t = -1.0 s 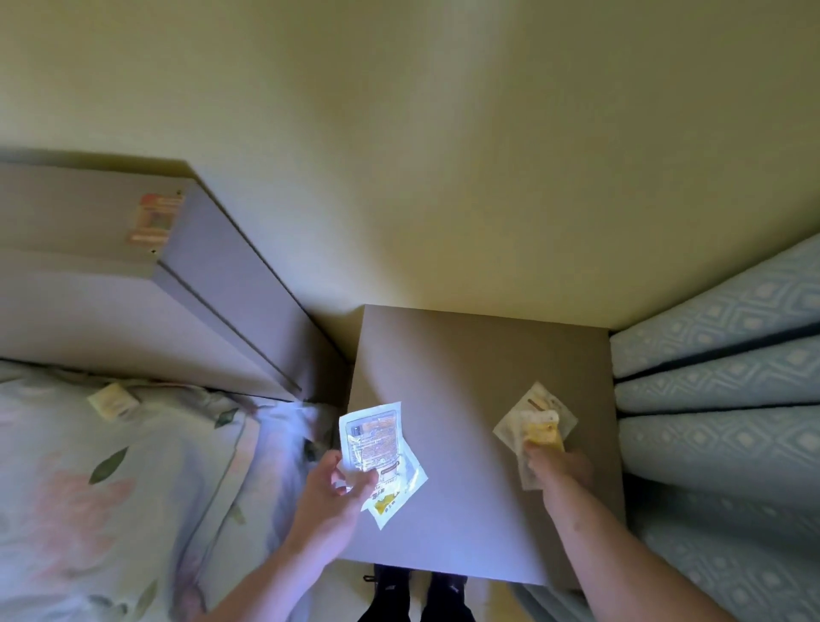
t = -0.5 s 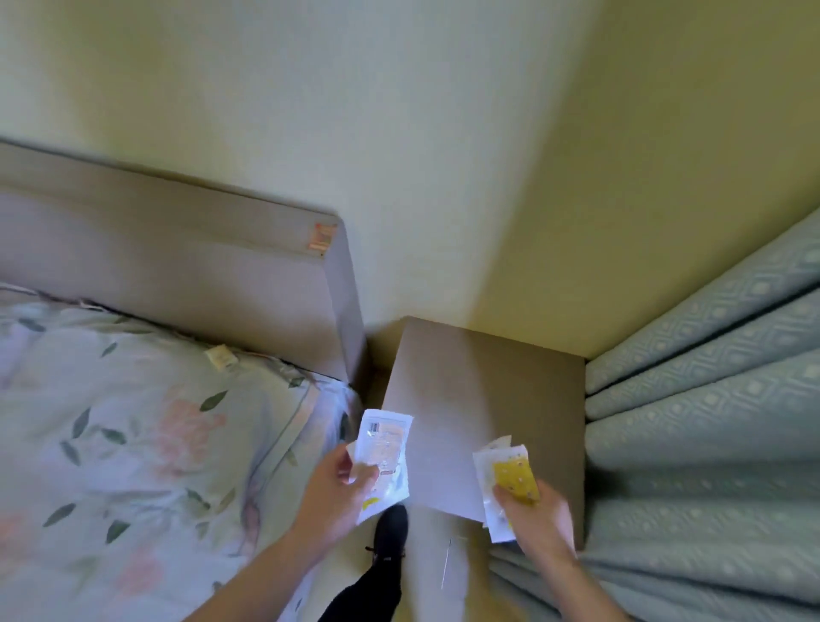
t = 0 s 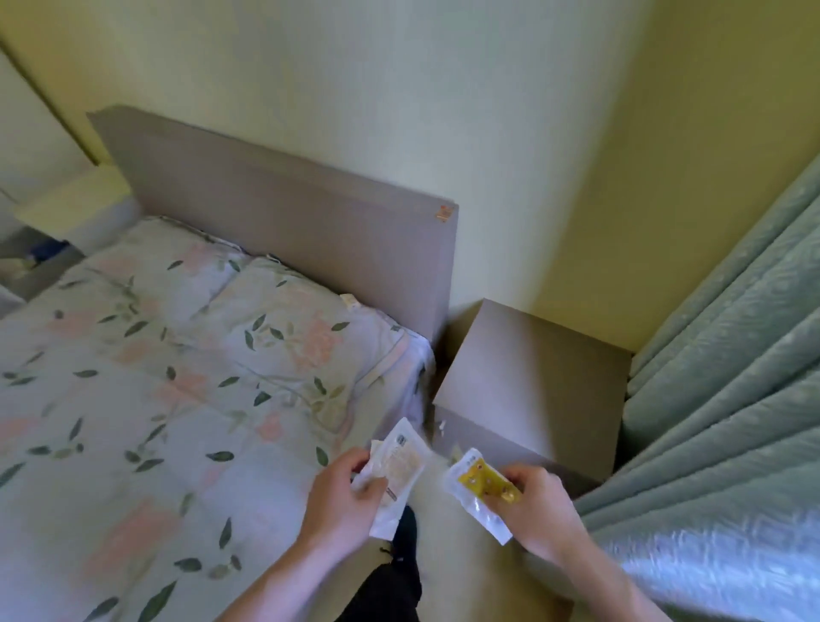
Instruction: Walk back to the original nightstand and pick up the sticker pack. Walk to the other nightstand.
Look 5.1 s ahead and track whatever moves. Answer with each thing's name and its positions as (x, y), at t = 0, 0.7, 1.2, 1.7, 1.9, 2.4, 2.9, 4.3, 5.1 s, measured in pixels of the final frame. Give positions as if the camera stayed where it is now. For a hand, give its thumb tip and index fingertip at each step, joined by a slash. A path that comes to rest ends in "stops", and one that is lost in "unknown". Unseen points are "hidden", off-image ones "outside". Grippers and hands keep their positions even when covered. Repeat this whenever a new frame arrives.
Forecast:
white sticker packs with printed backs: (395, 475) outside hidden hidden hidden hidden hidden hidden outside
sticker packs with yellow front: (480, 490) outside hidden hidden hidden hidden hidden outside outside
left hand: (383, 480)/(389, 468) outside unknown
right hand: (492, 482)/(510, 500) outside unknown

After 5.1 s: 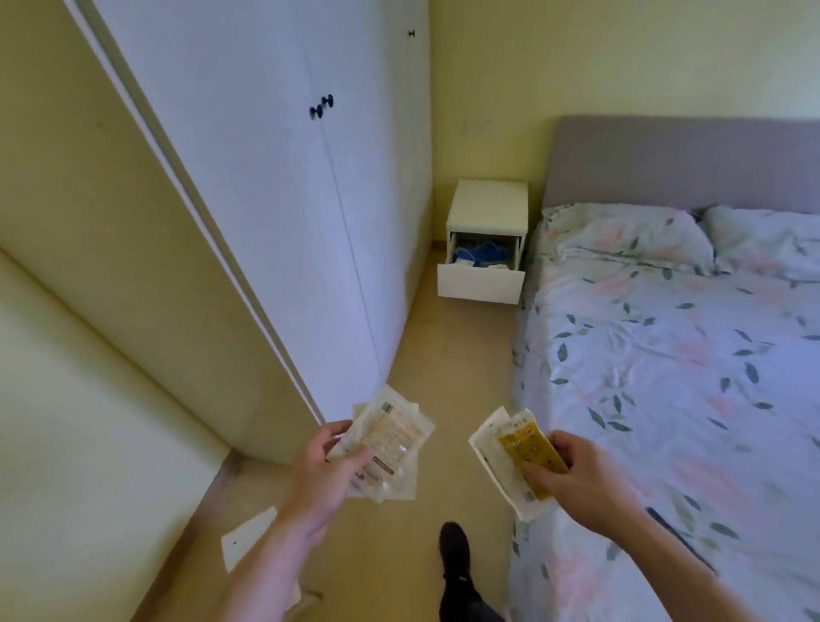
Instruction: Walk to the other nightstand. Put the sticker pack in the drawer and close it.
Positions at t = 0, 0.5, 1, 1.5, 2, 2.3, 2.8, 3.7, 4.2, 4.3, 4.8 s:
white sticker packs with printed backs: (384, 445) (439, 248) (442, 183) (461, 163) (474, 170) (471, 200) (470, 236) (471, 228) (471, 228) (471, 228) hidden
sticker packs with yellow front: (518, 458) (513, 265) (491, 188) (512, 162) (519, 166) (507, 189) (493, 234) (496, 229) (496, 229) (496, 229) hidden
white nightstand drawer: (482, 269) (482, 269) (482, 269) (482, 269) (482, 269) (482, 269) (482, 269) (482, 269) (481, 268) (481, 265) (484, 246)
left hand: (369, 453)/(363, 431) (421, 280)/(420, 272) (429, 214)/(437, 207) (452, 189)/(457, 187) (462, 198)/(462, 195) (458, 224)/(460, 223) (460, 259)/(463, 256) (450, 255)/(444, 251) (444, 263)/(436, 269) (444, 257)/(436, 263) (455, 234)/(448, 236)
right hand: (520, 462)/(524, 462) (518, 296)/(522, 295) (500, 218)/(500, 212) (520, 191)/(519, 192) (523, 195)/(525, 196) (511, 218)/(513, 216) (502, 258)/(496, 259) (500, 263)/(522, 259) (505, 265)/(527, 269) (505, 261)/(527, 266) (506, 234)/(525, 235)

